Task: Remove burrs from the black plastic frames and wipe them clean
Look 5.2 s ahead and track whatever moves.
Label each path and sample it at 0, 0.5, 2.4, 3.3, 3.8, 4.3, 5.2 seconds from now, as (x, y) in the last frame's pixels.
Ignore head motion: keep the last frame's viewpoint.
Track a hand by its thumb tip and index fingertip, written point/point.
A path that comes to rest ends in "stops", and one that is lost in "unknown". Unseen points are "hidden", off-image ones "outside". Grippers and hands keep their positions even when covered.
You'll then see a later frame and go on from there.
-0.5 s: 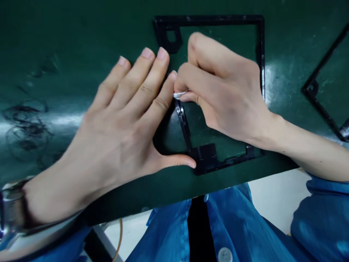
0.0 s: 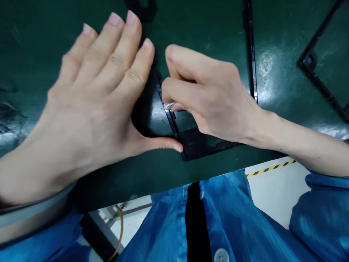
small white wiping cloth: (170, 106) (170, 105) (180, 149) (179, 140) (177, 137) (176, 127) (173, 122)
left hand: (177, 147)/(151, 36) (172, 130)/(158, 40) unknown
right hand: (162, 76)/(174, 96) (171, 69)/(181, 102) (180, 130)/(187, 147) (182, 128)/(188, 140) (182, 124)/(186, 135) (178, 110)/(178, 123) (171, 103)/(183, 128)

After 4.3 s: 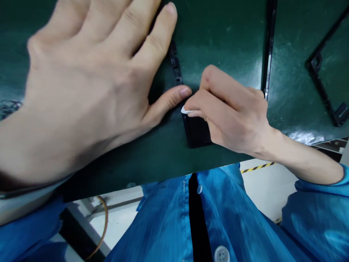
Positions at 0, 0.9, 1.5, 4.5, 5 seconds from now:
small white wiping cloth: (187, 111) (185, 105) (186, 112) (188, 130) (191, 133)
left hand: (176, 93)/(178, 1) (170, 94)/outside (168, 90)/outside unknown
right hand: (194, 90)/(186, 109) (187, 82)/(192, 114) (186, 87)/(192, 112) (208, 122)/(201, 134) (208, 115)/(195, 127)

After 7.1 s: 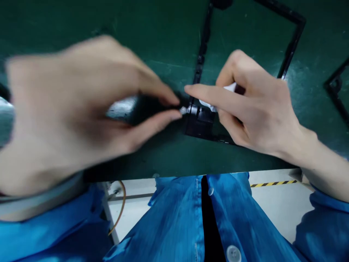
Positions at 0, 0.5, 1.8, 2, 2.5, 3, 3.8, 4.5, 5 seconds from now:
black rectangular plastic frame: (243, 73) (244, 140) (233, 162) stops
small white wiping cloth: (210, 104) (211, 121) (210, 140) stops
left hand: (184, 114)/(178, 103) (162, 136)/(166, 138) (164, 152)/(171, 147) (160, 151)/(168, 150) (163, 149)/(171, 150) (161, 142)/(164, 148) (162, 144)/(163, 147) (164, 144)/(164, 152) (156, 149)/(157, 154)
right hand: (220, 90)/(187, 92) (216, 113)/(214, 117) (216, 133)/(212, 136) (218, 132)/(216, 139) (217, 130)/(211, 135) (219, 129)/(214, 136) (218, 129)/(214, 135) (219, 129)/(217, 137) (219, 128)/(213, 134)

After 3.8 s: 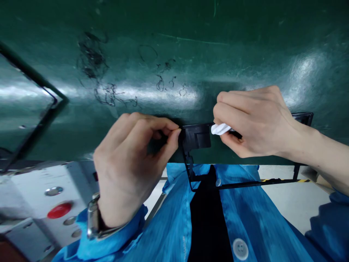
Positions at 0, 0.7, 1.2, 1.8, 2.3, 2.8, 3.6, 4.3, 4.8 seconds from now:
black rectangular plastic frame: (245, 153) (246, 152) (245, 151) (245, 152) (261, 138) (274, 103) (264, 101) (266, 100) (263, 108)
small white wiping cloth: (220, 129) (219, 130) (220, 129) (220, 129) (229, 121) (237, 132) (204, 140) (203, 142) (215, 137)
left hand: (173, 130)/(174, 133) (174, 130)/(175, 139) (166, 134)/(167, 140) (174, 130)/(174, 133) (191, 138)/(193, 131) (215, 161)/(223, 105) (217, 146)/(224, 106) (217, 146)/(225, 106) (203, 149)/(223, 97)
right hand: (231, 117)/(226, 124) (232, 116)/(229, 126) (232, 115)/(225, 122) (228, 118)/(223, 121) (234, 105)/(234, 115) (242, 128)/(231, 118) (212, 135)/(212, 145) (212, 136)/(212, 145) (212, 122)/(214, 132)

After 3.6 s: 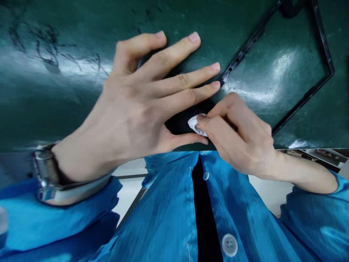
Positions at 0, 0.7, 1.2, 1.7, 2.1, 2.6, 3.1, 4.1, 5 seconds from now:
black rectangular plastic frame: (262, 82) (263, 82) (263, 88) (262, 90) (239, 116) (238, 123) (242, 122) (236, 127) (235, 126)
small white wiping cloth: (196, 124) (195, 125) (209, 120) (226, 103) (196, 98) (196, 84) (190, 76) (179, 60) (169, 53)
left hand: (212, 128)/(217, 88) (210, 129)/(219, 88) (195, 133)/(222, 72) (236, 169)/(231, 142) (217, 169)/(199, 132) (217, 169)/(195, 130) (217, 170)/(197, 129) (206, 167)/(177, 119) (203, 164)/(177, 120)
right hand: (206, 118)/(204, 130) (208, 117)/(204, 130) (209, 100)/(207, 115) (227, 106)/(216, 101) (195, 73)/(199, 102) (183, 60)/(180, 108) unknown

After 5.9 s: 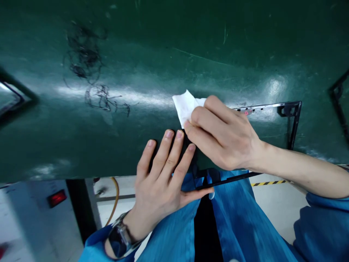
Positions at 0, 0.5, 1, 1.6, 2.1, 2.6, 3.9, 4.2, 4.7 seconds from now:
small white wiping cloth: (187, 107) (186, 109) (186, 105) (188, 110) (189, 111) (190, 110) (187, 117) (198, 104) (189, 110)
left hand: (211, 183)/(191, 146) (211, 188)/(181, 140) (210, 197)/(174, 121) (208, 190)/(178, 121) (205, 182)/(178, 120) (204, 179)/(177, 120) (203, 178)/(178, 121) (203, 177)/(180, 121) (203, 180)/(185, 124)
right hand: (191, 121)/(190, 127) (192, 125)/(194, 132) (192, 120)/(191, 124) (193, 121)/(193, 127) (196, 123)/(192, 128) (195, 121)/(193, 126) (196, 128)/(194, 134) (205, 114)/(204, 127) (199, 122)/(200, 128)

